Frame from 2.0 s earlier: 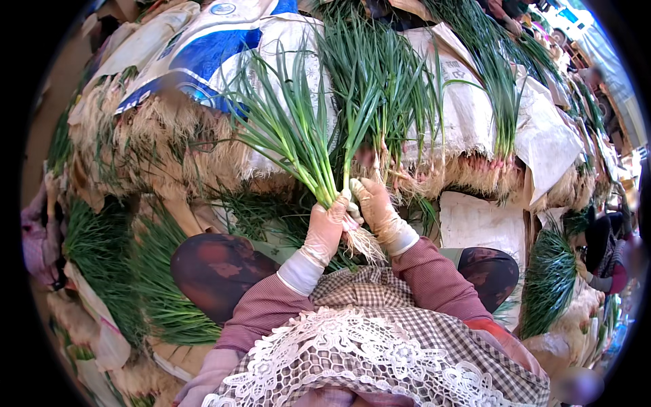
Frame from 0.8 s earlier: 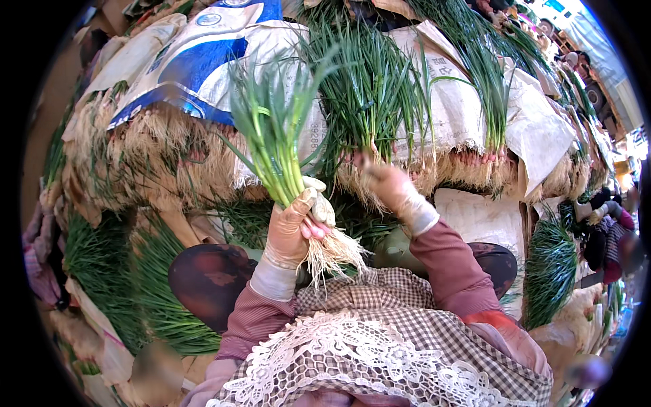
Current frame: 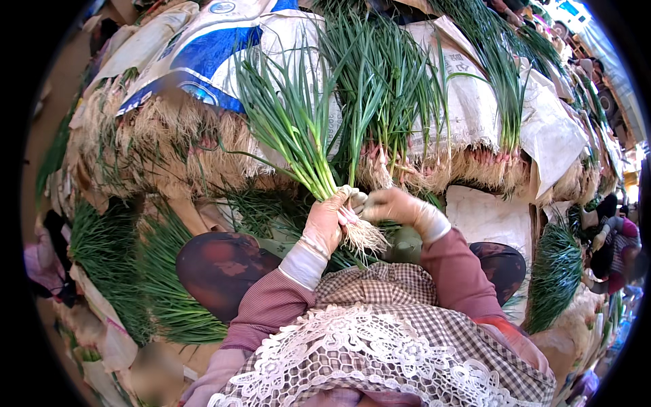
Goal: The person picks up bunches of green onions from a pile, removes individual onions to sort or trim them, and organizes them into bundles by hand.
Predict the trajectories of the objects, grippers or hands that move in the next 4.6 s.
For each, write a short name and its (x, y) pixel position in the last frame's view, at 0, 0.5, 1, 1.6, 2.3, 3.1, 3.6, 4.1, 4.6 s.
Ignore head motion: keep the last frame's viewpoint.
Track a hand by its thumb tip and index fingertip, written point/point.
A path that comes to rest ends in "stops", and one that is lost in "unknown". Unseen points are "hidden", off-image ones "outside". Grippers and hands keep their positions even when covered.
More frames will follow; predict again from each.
bunch of green onions: (307, 158) (302, 151) (285, 145) (314, 161) (309, 158) (340, 149) (347, 149) (339, 148) (349, 142)
left hand: (342, 186)/(353, 191) (333, 181)/(342, 193) (321, 174)/(336, 174) (349, 191)/(357, 195) (337, 190)/(346, 184) (370, 194)/(375, 199) (366, 187)/(369, 196) (366, 187)/(365, 196) (368, 177)/(371, 194)
right hand: (365, 215)/(366, 211) (348, 200)/(355, 196) (394, 127)/(395, 134) (364, 164)/(359, 175) (377, 155)/(388, 164) (377, 180)/(375, 180) (369, 175)/(366, 182) (371, 188)/(372, 190) (372, 203)/(376, 203)

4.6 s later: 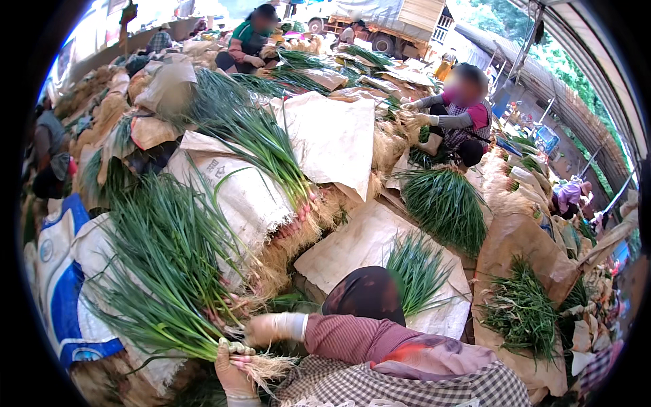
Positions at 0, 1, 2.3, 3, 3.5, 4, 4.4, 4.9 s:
bunch of green onions: (183, 331) (179, 337) (180, 327) (175, 319) (166, 323) (160, 328) (163, 317) (169, 313)
left hand: (217, 342)/(230, 350) (223, 351)/(230, 352) (229, 343)/(234, 348) (222, 328)/(230, 332) (215, 342)/(219, 346) (196, 341)/(209, 351) (204, 329)/(213, 338) (212, 319)/(220, 323)
right hand: (246, 344)/(250, 338) (256, 345)/(255, 341) (259, 361)/(253, 354) (257, 368)/(229, 343) (262, 352)/(258, 347) (396, 127)/(394, 129) (458, 145)/(463, 138) (459, 156)/(471, 145)

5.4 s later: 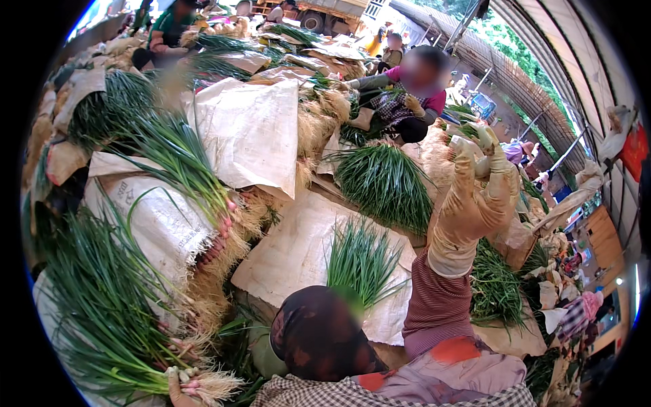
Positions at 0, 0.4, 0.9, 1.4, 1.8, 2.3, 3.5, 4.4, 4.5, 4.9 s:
bunch of green onions: (130, 370) (128, 372) (130, 374) (131, 373) (129, 377) (130, 377) (139, 381) outside stops
left hand: (169, 369)/(179, 369) (170, 373)/(180, 372) (166, 372)/(178, 372) (166, 374)/(178, 377) (166, 375)/(179, 378) (165, 375)/(177, 378) (183, 385)/(189, 382) outside outside outside
right hand: (457, 143)/(484, 130) (434, 132)/(461, 117) (426, 129)/(448, 113) (422, 130)/(446, 114) (419, 130)/(443, 113) (399, 142)/(421, 122) (236, 396)/(215, 370) (205, 391)/(214, 399) outside outside

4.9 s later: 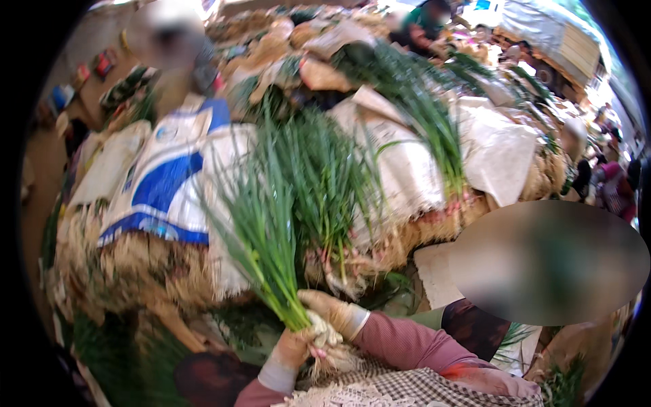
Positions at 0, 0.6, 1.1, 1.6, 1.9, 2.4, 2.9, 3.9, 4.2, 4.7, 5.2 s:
bunch of green onions: (273, 270) (335, 282) (320, 290) (255, 292) (254, 289) (249, 279) (259, 282) (273, 289) (248, 285) (267, 286) (250, 286)
single green onion: hidden hidden hidden hidden hidden hidden hidden (342, 232) (339, 228) (306, 251) (287, 255)
left hand: (320, 328)/(321, 329) (346, 336)/(336, 334) (331, 337)/(333, 334) (294, 310)/(302, 310) (292, 313)/(300, 308) (285, 309)/(296, 303) (304, 312)/(310, 310) (306, 317)/(318, 308) (285, 310)/(290, 310) (297, 312)/(306, 314) (286, 308)/(293, 314)
right hand: (292, 297)/(285, 308) (304, 285)/(296, 306) (346, 339)/(351, 333) (348, 259)/(360, 259) (330, 261)/(344, 260) (360, 232)/(360, 235) (313, 289)/(301, 299) (342, 279)/(352, 274) (342, 266)/(348, 267) (303, 289)/(301, 294) (325, 250)/(333, 243)

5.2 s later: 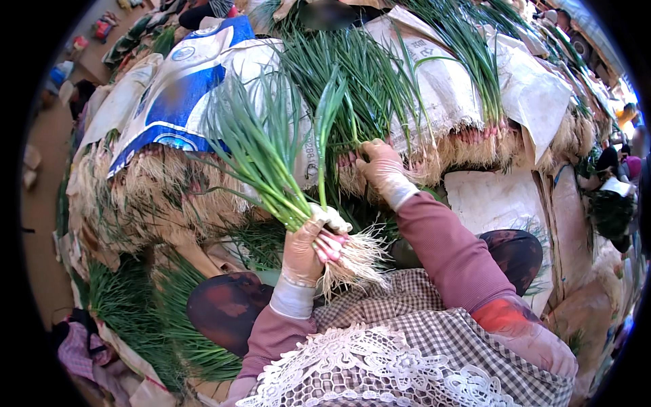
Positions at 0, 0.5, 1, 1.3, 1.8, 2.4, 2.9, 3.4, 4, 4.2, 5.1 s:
bunch of green onions: (277, 185) (277, 187) (289, 192) (301, 194) (299, 194) (253, 190) (292, 193) (292, 178) (305, 176) stops
single green onion: (322, 148) (299, 156) (316, 161) hidden hidden hidden hidden hidden hidden hidden hidden
single green onion: (353, 117) (334, 158) (343, 157) (350, 148) (342, 166) hidden hidden hidden hidden hidden hidden
left hand: (319, 211)/(325, 219) (317, 209)/(329, 212) (336, 218)/(343, 225) (344, 223)/(350, 231) (335, 222)/(348, 211) (297, 214)/(307, 208) (327, 218)/(340, 209) (336, 207)/(346, 198) (353, 214)/(360, 219) stops
right hand: (357, 155)/(366, 148) (350, 189)/(333, 217) (361, 158)/(365, 159) (334, 175)/(334, 164) (399, 216)/(399, 209) (400, 123)/(398, 121) (322, 187)/(322, 194) (362, 165)/(362, 171) (244, 52)/(246, 40) (171, 48)/(162, 20) (177, 33)/(164, 8)

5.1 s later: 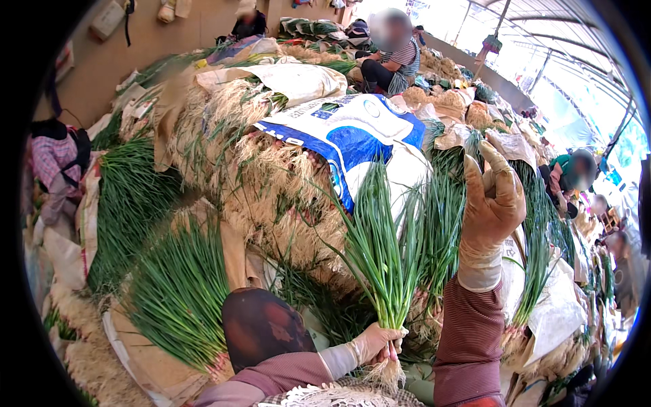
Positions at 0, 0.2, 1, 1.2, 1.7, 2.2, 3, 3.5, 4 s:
bunch of green onions: (390, 280) (389, 278) (389, 280) (393, 280) (391, 283) (387, 281) (388, 280) (403, 294) (426, 292)
left hand: (405, 332)/(402, 336) (405, 332)/(402, 336) (404, 333)/(402, 337) (407, 333)/(401, 341) (409, 333)/(400, 345) (405, 334)/(396, 344) (407, 333)/(399, 343) (411, 344)/(413, 342) (404, 344)/(398, 339)
right hand: (472, 164)/(487, 147) (471, 166)/(486, 149) (467, 169)/(483, 152) (458, 178)/(472, 161) (442, 185)/(454, 171) (442, 135)/(455, 115) (459, 162)/(475, 141) (423, 324)/(411, 323) (431, 332)/(424, 334)

